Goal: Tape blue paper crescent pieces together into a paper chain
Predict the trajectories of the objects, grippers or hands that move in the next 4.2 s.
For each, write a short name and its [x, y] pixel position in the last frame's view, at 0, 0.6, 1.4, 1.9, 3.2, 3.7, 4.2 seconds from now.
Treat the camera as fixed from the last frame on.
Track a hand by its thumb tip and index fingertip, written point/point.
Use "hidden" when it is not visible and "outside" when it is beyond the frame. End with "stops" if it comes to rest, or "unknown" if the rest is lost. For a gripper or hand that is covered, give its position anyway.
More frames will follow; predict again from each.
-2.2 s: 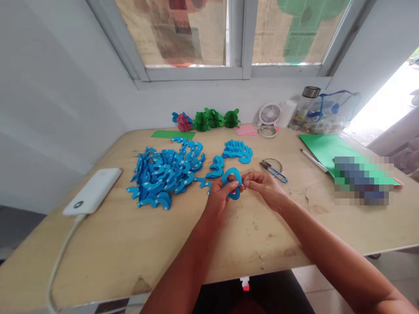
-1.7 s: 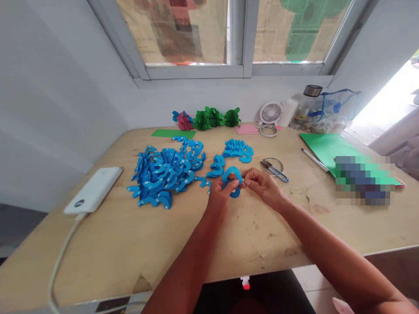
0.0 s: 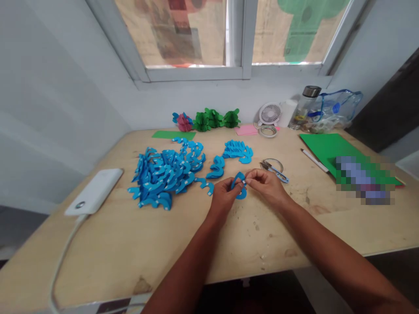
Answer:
blue paper crescent chain piece: [240, 185] [242, 192] [244, 196] [244, 195] [245, 195] [250, 191] [249, 192]
left hand: [246, 183]/[244, 189] [246, 184]/[242, 187] [251, 185]/[246, 191] [250, 184]/[247, 192] [248, 184]/[248, 193] [242, 177]/[249, 181] [252, 191]/[250, 193]

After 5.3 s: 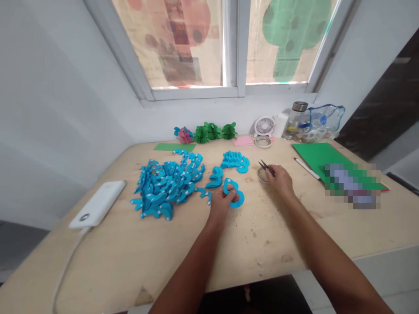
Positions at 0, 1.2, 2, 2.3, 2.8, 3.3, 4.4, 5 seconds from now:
blue paper crescent chain piece: [236, 193] [244, 194] stops
thread snips with blue handle: [268, 168] [271, 175] [260, 174] [269, 167] [262, 172] [262, 173] [265, 174] [273, 165]
thin tape roll: [265, 174] [266, 174] [244, 172] [242, 172] [241, 172] [241, 173] [238, 174] [237, 174]
left hand: [237, 190]/[233, 190] [239, 195]/[237, 186] [248, 189]/[253, 185] [246, 187]/[248, 187] [246, 188]/[248, 189] [246, 187]/[248, 190] [242, 185]/[244, 176] [240, 183]/[242, 176]
right hand: [267, 172]/[265, 169] [271, 178]/[272, 181] [255, 176]/[257, 185] [261, 170]/[257, 173] [254, 174]/[257, 186] [255, 176]/[255, 184] [254, 179]/[256, 184] [265, 167]/[260, 169]

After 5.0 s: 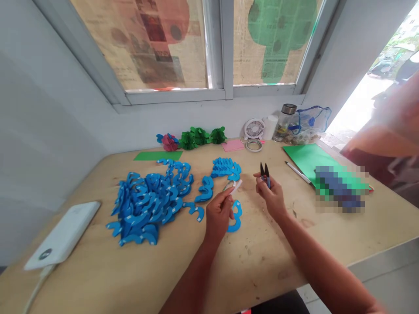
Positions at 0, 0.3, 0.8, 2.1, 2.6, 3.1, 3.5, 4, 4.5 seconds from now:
thread snips with blue handle: [266, 176] [248, 187] [247, 187] [244, 187] [246, 188] [247, 188] [245, 190] stops
thin tape roll: [228, 189] [227, 194] [227, 197] [227, 197] stops
right hand: [257, 180]/[253, 180] [249, 183]/[243, 195] [247, 186]/[242, 198] [243, 191]/[243, 198] [242, 192]/[240, 196] [243, 191]/[244, 197] [241, 194]/[240, 197] [241, 194]/[240, 198] [239, 197]/[238, 197]

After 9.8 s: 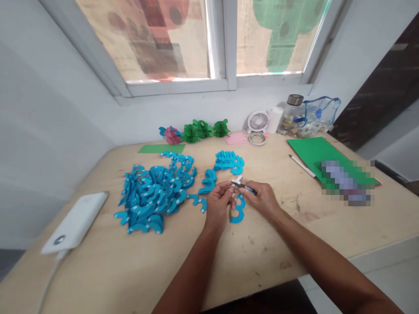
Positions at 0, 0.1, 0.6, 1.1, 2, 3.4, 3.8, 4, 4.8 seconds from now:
thread snips with blue handle: [245, 187] [246, 186] [256, 180] [263, 177] [246, 188] [246, 189] [246, 189] [245, 187] [266, 176]
thin tape roll: [228, 193] [228, 192] [236, 190] [243, 188] [256, 186] stops
left hand: [235, 187]/[233, 184] [236, 187]/[234, 184] [246, 189]/[245, 183] [257, 183]/[260, 185] [232, 187]/[234, 184] [237, 191]/[238, 181] [236, 190]/[238, 182] [232, 189]/[232, 181] [232, 186]/[230, 182]
right hand: [241, 190]/[241, 192] [242, 189]/[242, 190] [248, 184]/[250, 184] [253, 181]/[254, 179] [241, 192]/[246, 189] [240, 194]/[243, 186] [241, 193]/[243, 187] [242, 191]/[245, 187] [267, 175]/[270, 180]

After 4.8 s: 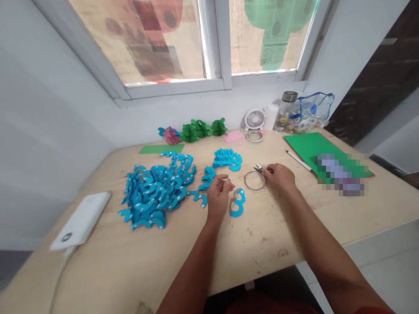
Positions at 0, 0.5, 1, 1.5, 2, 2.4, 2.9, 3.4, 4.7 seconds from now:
left hand: [229, 180]/[228, 177] [234, 182]/[234, 181] [237, 183]/[240, 186] [235, 181]/[239, 184] [231, 179]/[234, 176] [234, 182]/[237, 178] [238, 185]/[241, 179] [243, 192]/[247, 187] [237, 186]/[242, 197]
right hand: [264, 170]/[267, 174] [247, 177]/[244, 178] [241, 183]/[240, 184] [241, 183]/[243, 185] [245, 176]/[248, 179] [244, 177]/[247, 180] [244, 177]/[247, 180] [244, 178]/[247, 181] [243, 185]/[238, 182]

